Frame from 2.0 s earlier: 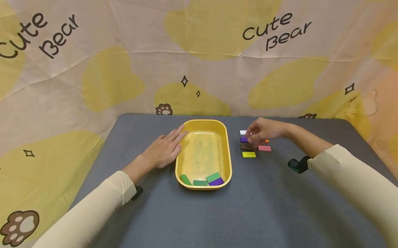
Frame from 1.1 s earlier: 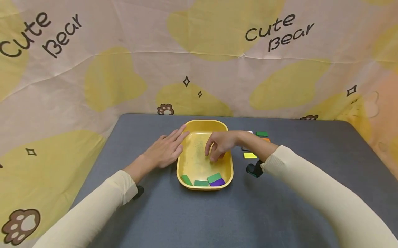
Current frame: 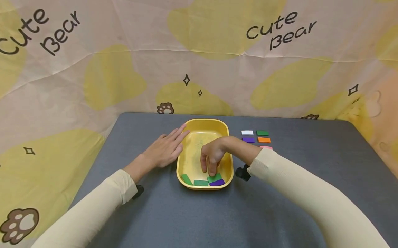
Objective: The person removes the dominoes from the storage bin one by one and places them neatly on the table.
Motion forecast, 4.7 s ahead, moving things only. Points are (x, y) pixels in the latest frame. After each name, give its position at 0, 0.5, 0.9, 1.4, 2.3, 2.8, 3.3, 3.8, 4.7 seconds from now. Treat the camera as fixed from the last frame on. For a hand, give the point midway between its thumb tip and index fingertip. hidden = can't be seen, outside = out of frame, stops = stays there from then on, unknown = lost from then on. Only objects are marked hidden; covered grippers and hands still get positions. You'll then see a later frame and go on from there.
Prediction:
green domino: (215, 178) (217, 181) (218, 180) (219, 180) (213, 174) (218, 156) (228, 138) (249, 138) (268, 151)
right hand: (206, 174) (208, 177) (208, 178) (210, 183) (204, 171) (211, 152) (227, 135) (250, 135) (270, 150)

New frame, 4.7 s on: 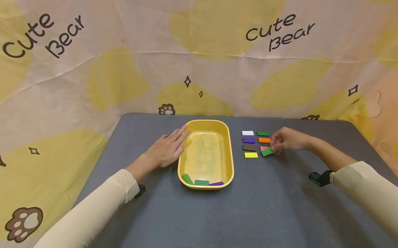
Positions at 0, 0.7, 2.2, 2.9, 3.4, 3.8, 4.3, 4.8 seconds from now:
right hand: (270, 150) (271, 155) (254, 141) (217, 143) (210, 158) (208, 167) (206, 176) (207, 180)

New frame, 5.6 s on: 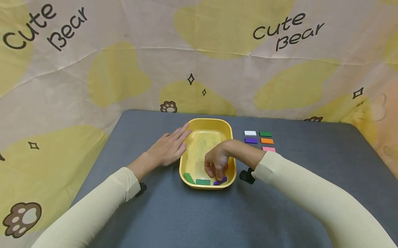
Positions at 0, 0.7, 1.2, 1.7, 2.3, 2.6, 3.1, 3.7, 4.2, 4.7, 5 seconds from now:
purple domino: (221, 181) (220, 182) (219, 171) (226, 153) (250, 143) (257, 149) (256, 159) (256, 163) stops
right hand: (215, 180) (220, 179) (217, 168) (224, 151) (249, 143) (255, 147) (257, 156) (256, 161) stops

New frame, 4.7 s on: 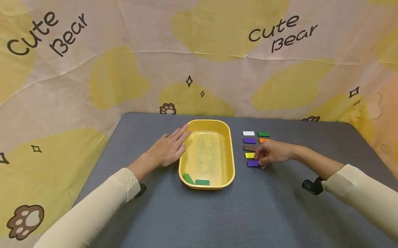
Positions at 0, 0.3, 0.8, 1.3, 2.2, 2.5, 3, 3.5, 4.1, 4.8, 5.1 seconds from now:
right hand: (256, 164) (255, 163) (256, 162) (254, 156) (217, 143) (207, 159) (202, 173) (197, 179) (198, 184) (202, 185) (202, 183)

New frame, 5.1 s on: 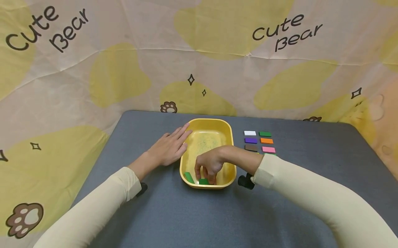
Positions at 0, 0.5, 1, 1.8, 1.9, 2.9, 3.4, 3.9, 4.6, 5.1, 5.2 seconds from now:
green domino: (205, 182) (211, 171) (230, 160) (265, 156) (267, 157) (273, 165) stops
right hand: (203, 182) (207, 170) (227, 158) (261, 155) (264, 156) (272, 164) (271, 162) (269, 153) (232, 139) (210, 147) (206, 150)

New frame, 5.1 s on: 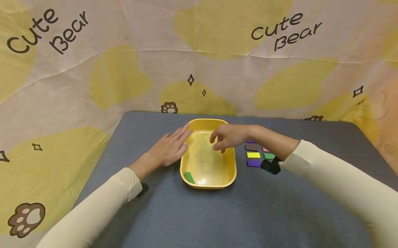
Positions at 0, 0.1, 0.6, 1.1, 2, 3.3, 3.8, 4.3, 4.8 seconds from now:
green domino: (190, 178) (190, 178) (190, 178) (189, 178) (194, 180) (234, 148) (250, 149) (258, 156) (258, 164)
right hand: (209, 147) (205, 150) (190, 166) (185, 175) (189, 181) (224, 147) (243, 145) (257, 152) (260, 162)

